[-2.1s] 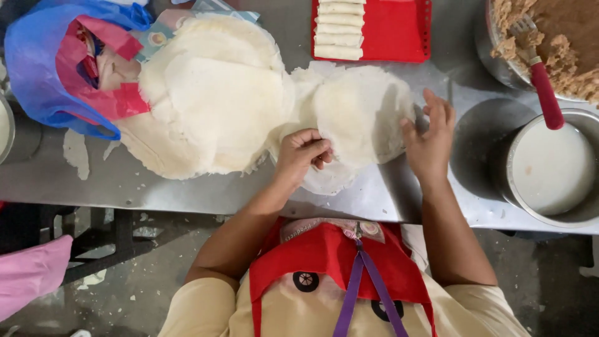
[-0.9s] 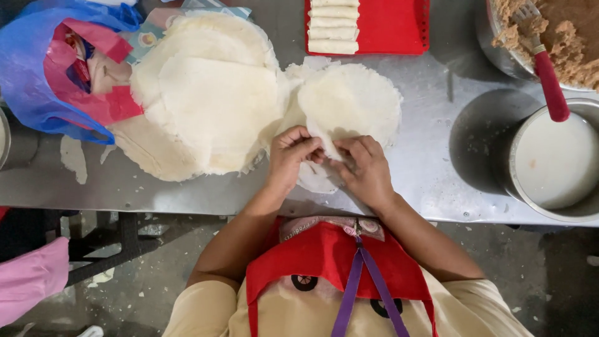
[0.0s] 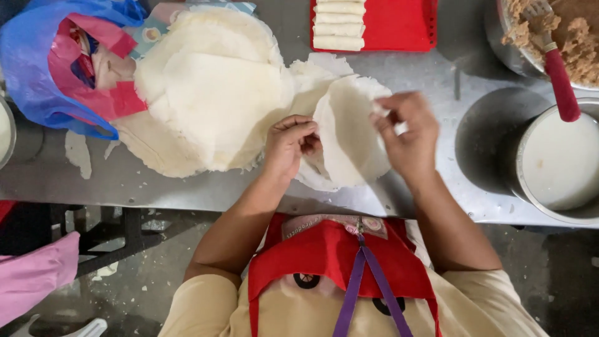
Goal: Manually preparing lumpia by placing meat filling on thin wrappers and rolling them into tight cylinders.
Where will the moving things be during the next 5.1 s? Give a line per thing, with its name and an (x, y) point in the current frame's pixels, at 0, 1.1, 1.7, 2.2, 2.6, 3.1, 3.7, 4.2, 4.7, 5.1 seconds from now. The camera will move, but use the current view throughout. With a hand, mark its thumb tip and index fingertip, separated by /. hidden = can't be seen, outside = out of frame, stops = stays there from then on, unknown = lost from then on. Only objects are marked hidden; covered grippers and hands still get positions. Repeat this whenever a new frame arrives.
thin round lumpia wrapper: hidden hidden hidden hidden hidden hidden hidden (229, 105) (229, 105) (211, 100)
thin round lumpia wrapper: (352, 129) (358, 130) (358, 131) (352, 152) (353, 146) (347, 151) (442, 137) (429, 137) (408, 74) (330, 110)
thin round lumpia wrapper: hidden hidden hidden hidden hidden (323, 152) (251, 98) (324, 129) (319, 121) hidden
left hand: (314, 126)/(314, 123) (321, 152)/(325, 159) (328, 153)/(324, 125) (330, 170)/(338, 167) (329, 162)/(333, 131) (310, 139)/(318, 131) (235, 87)/(233, 63) (307, 156)/(305, 161) (286, 154)/(292, 145) (223, 127)/(224, 126)
right hand: (372, 113)/(378, 102) (328, 154)/(332, 152) (329, 152)/(330, 147) (343, 164)/(352, 144) (345, 164)/(339, 160) (383, 148)/(371, 137) (470, 124)/(461, 132) (459, 132)/(458, 134) (383, 113)/(385, 96) (324, 156)/(320, 136)

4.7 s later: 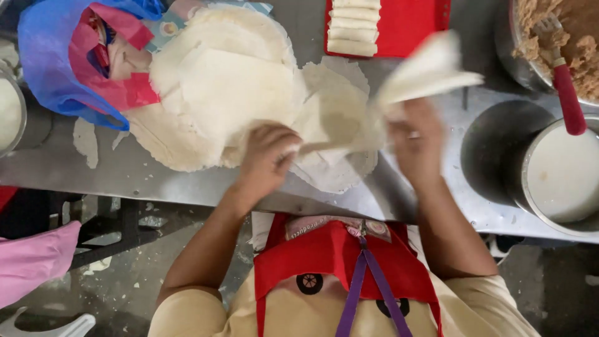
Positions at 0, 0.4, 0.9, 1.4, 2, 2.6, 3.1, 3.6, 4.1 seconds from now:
thin round lumpia wrapper: (245, 95) (227, 94) (305, 171) (344, 126) (351, 119) (357, 122) (355, 134) stops
thin round lumpia wrapper: (421, 80) (341, 112) (344, 103) hidden hidden hidden hidden hidden hidden
left hand: (295, 153)/(302, 145) (234, 123)/(235, 122) (299, 136)/(306, 122) (299, 129)/(308, 124) (318, 158)/(316, 141) (328, 162)/(328, 143) (323, 147)/(324, 128) (314, 151)/(314, 143) (316, 155)/(320, 150)
right hand: (393, 116)/(397, 100) (332, 156)/(330, 136) (360, 190)/(346, 130) (369, 123)/(384, 97) (328, 167)/(332, 151) (332, 151)/(331, 155) (331, 152)/(339, 143) (324, 146)/(327, 141) (324, 145)/(324, 149)

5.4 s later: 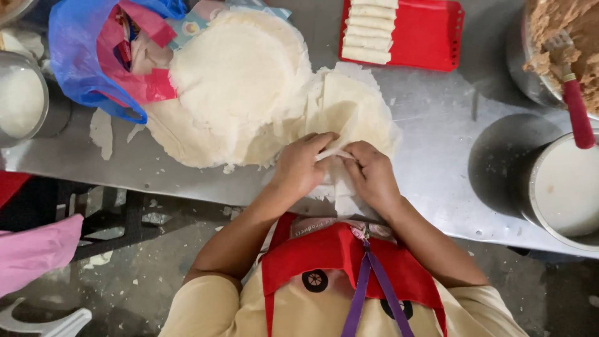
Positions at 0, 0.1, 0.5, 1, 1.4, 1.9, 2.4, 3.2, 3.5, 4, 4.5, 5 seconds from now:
fork with red handle: (571, 88) (571, 88) (571, 88) (571, 88) (571, 88) (571, 88) (571, 88) (571, 88) (571, 88) (562, 83) outside (469, 138)
thin round lumpia wrapper: (354, 148) (344, 156) (344, 166) (348, 164) (351, 166) (397, 132) (495, 134) (392, 124) stops
thin round lumpia wrapper: hidden hidden hidden (336, 162) (343, 163) (349, 128) (354, 122) hidden hidden hidden hidden hidden
small stack of lumpia wrappers: (328, 108) (328, 108) (328, 108) (328, 108) (328, 108) (328, 108) (358, 124) (227, 90) stops
translucent lumpia wrapper: hidden hidden hidden hidden hidden hidden (337, 182) (337, 182) (321, 147) (293, 122) hidden hidden
left hand: (334, 157)/(337, 136) (316, 148)/(327, 135) (334, 151)/(327, 173) (320, 140)/(327, 131) (338, 151)/(345, 144) (340, 117)/(343, 122) (342, 97)/(333, 75) (275, 100)/(277, 82) (316, 115)/(317, 114) (346, 160)/(353, 120) (358, 167)/(374, 159) (358, 167)/(364, 166)
right hand: (342, 156)/(338, 152) (362, 151)/(357, 144) (344, 150)/(343, 147) (376, 143)/(371, 143) (363, 143)/(362, 148) (417, 128)/(410, 142) (550, 140)/(538, 122) (388, 168)/(374, 158) (469, 155)/(458, 146) (555, 106)/(578, 81) outside (481, 163)/(471, 141)

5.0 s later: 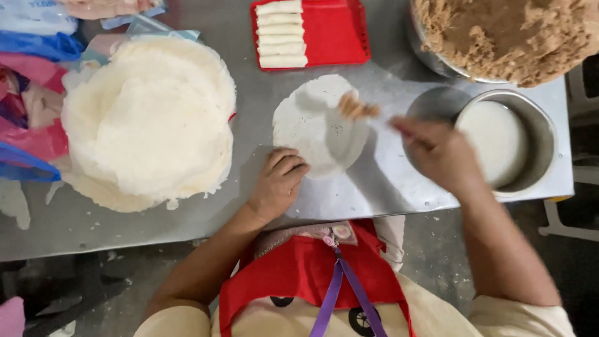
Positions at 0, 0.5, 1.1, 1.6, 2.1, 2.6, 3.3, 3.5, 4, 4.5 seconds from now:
fork with red handle: (391, 122) (356, 152) (350, 151) (365, 136) (461, 59) (467, 63) stops
left hand: (302, 170)/(308, 168) (302, 169)/(307, 169) (304, 169)/(307, 168) (310, 168)/(311, 169) (319, 150)/(322, 143) (329, 161)/(333, 154) (291, 162)/(291, 146) (296, 153)/(299, 149) (328, 164)/(335, 149) (315, 162)/(329, 154)
right hand: (407, 142)/(394, 125) (373, 161)/(359, 150) (366, 159)/(355, 150) (383, 156)/(375, 151) (449, 88)/(450, 51) (338, 158)/(343, 152) (326, 164)/(326, 149) (329, 163)/(330, 151) (387, 163)/(401, 140) (420, 159)/(447, 132)

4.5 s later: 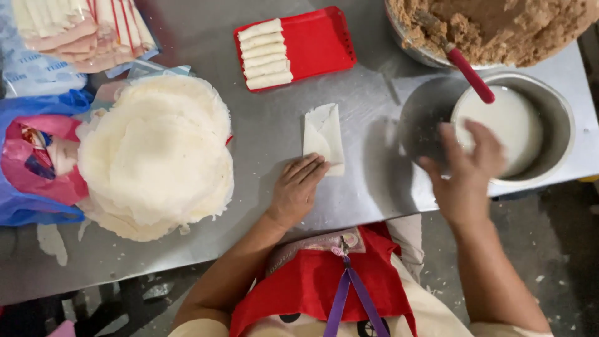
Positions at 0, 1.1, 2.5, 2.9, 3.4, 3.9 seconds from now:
thin round lumpia wrapper: (324, 140) (323, 135) (324, 140) (326, 139) (322, 122) (323, 119)
left hand: (315, 174)/(328, 164) (316, 155)/(317, 153) (318, 146)/(319, 134) (319, 144)/(319, 141) (309, 115)/(310, 115) (318, 121)/(322, 110)
right hand: (422, 157)/(444, 128) (330, 159)/(333, 153) (329, 147)/(333, 135) (333, 134)/(338, 132) (338, 114)/(336, 113) (339, 126)/(330, 110)

